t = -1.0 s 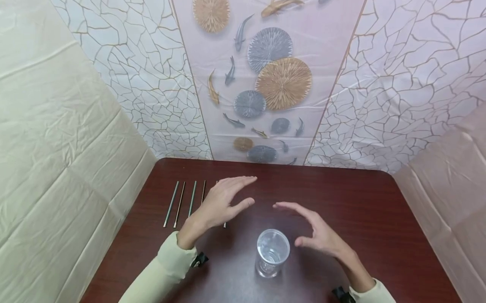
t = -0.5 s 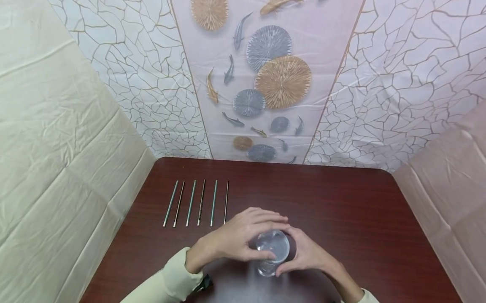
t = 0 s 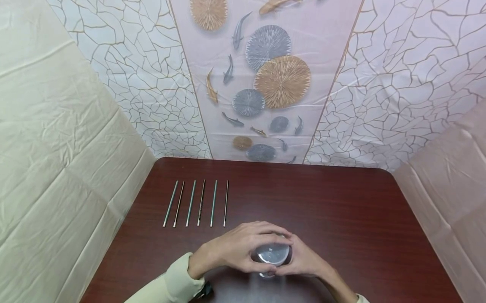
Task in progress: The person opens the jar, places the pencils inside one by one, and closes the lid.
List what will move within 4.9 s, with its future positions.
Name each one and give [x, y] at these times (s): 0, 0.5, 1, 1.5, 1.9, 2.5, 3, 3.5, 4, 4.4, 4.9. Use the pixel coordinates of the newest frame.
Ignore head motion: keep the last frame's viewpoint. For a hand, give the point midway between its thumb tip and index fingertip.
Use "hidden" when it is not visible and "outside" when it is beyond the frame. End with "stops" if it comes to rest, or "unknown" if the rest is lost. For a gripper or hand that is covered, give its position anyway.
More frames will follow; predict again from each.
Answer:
left hand: [288, 255] [286, 253] [286, 250] [287, 248] [278, 242] [279, 246] [275, 237] [278, 244] [277, 241] [275, 240] [278, 244]

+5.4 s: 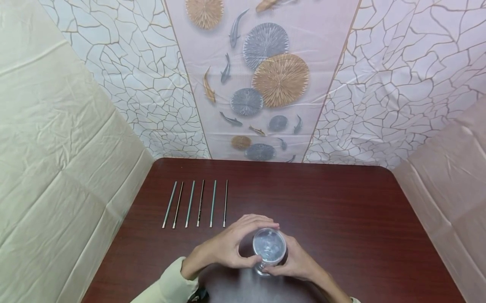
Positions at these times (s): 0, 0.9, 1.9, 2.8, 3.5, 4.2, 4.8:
clear round plastic lid: [269, 244] [269, 246] [269, 246] [269, 246] [257, 232] [232, 244] [233, 267]
left hand: [275, 241] [277, 243] [278, 244] [279, 245] [267, 232] [240, 242] [242, 263]

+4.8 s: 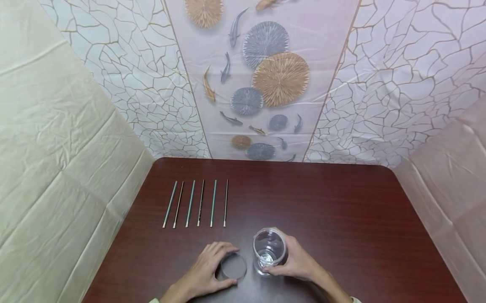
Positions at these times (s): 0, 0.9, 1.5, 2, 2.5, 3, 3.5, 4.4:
black pencil: [226, 203] [226, 203] [226, 203] [226, 203] [226, 203] [226, 203] [225, 204] [232, 185]
left hand: [243, 263] [244, 250] [253, 226] [229, 187] [233, 188] [231, 186] [231, 189] [239, 164]

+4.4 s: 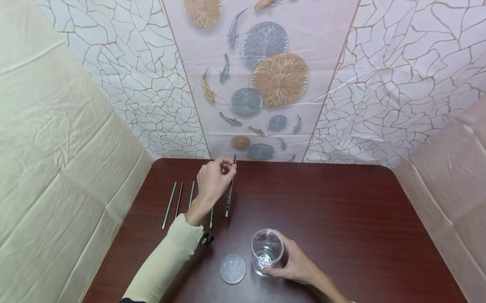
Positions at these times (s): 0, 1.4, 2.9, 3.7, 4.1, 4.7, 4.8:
black pencil: [231, 186] [265, 220] [265, 239] [270, 251] stops
left hand: [239, 165] [266, 202] [268, 225] [269, 225] [271, 227] [287, 236] [287, 236]

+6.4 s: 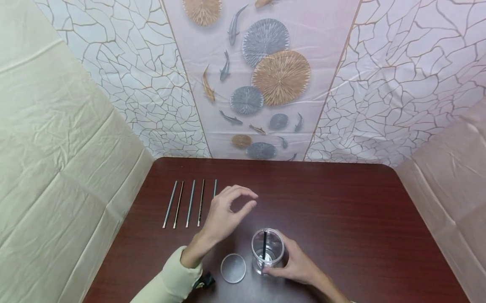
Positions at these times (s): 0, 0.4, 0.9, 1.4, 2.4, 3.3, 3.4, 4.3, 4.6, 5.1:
teal green pencil: [215, 189] [215, 189] [215, 189] [215, 189] [215, 203] [213, 196] [213, 195] hidden hidden [244, 178]
left hand: [260, 199] [244, 178] [232, 176] [223, 181] [221, 187] [223, 181] [223, 179] [232, 167] [236, 166] [241, 168]

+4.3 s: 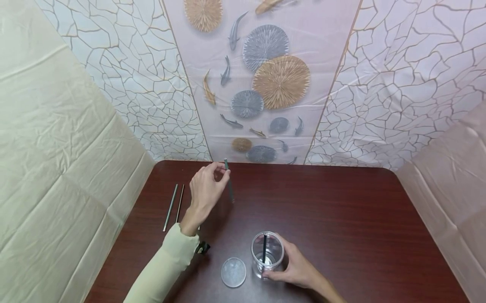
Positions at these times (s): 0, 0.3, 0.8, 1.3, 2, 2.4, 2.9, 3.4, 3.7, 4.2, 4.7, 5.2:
teal green pencil: [229, 181] [234, 178] [242, 180] [251, 193] [258, 212] [256, 213] [259, 222] [264, 233] [265, 241] [264, 248] stops
left hand: [232, 170] [236, 168] [242, 171] [251, 183] [260, 202] [256, 203] [261, 211] [268, 223] [269, 230] [268, 236] [268, 234] [262, 214]

